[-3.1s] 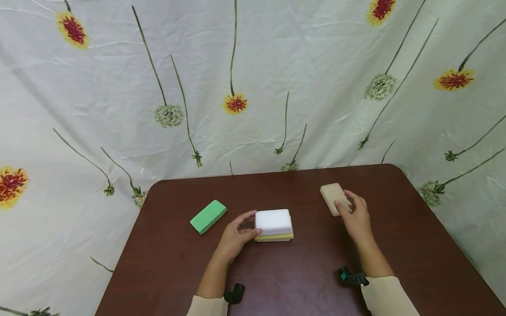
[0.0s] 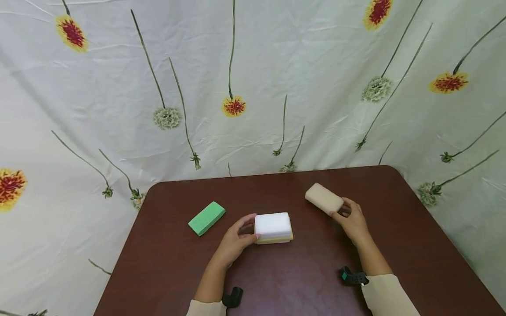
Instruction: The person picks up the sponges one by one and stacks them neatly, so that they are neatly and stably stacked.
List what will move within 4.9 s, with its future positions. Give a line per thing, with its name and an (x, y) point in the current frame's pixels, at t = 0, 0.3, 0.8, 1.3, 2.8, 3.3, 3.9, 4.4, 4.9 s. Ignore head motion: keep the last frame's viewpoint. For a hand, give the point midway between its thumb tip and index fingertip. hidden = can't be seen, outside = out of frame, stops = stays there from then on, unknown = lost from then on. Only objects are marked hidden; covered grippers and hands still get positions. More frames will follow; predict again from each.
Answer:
beige sponge: (324, 198) (321, 197) (316, 195) (308, 198) (277, 217) (273, 220) stops
right hand: (326, 204) (324, 200) (319, 200) (312, 202) (282, 216) (277, 218) stops

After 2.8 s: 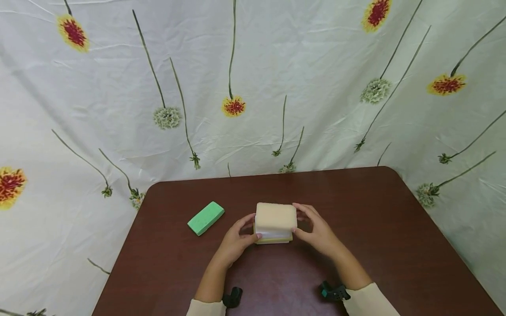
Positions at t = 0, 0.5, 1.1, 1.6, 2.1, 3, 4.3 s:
left hand: (249, 223) (249, 223) (248, 222) (246, 220) (246, 220) (225, 214) (188, 218)

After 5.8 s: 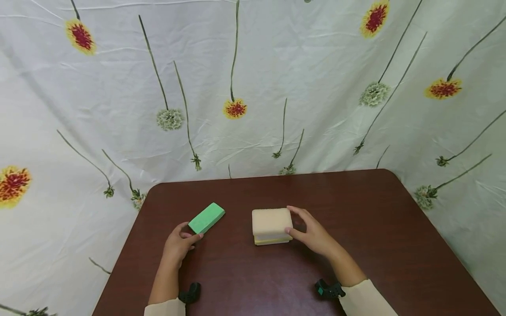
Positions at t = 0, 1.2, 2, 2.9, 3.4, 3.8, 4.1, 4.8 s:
green sponge: (206, 219) (209, 222) (211, 220) (221, 210) (233, 206) (243, 208) (251, 212) (264, 216)
left hand: (186, 227) (188, 229) (189, 227) (198, 216) (209, 215) (218, 215) (225, 217) (237, 217)

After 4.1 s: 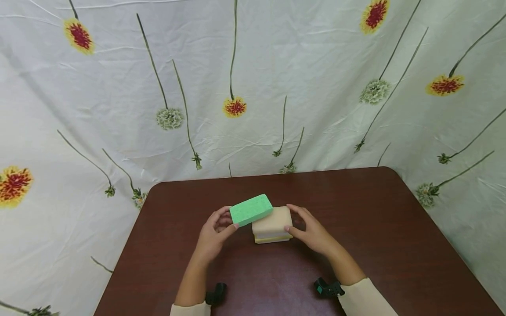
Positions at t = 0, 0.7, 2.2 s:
green sponge: (251, 211) (264, 215) (271, 215)
left hand: (225, 215) (238, 216) (244, 215)

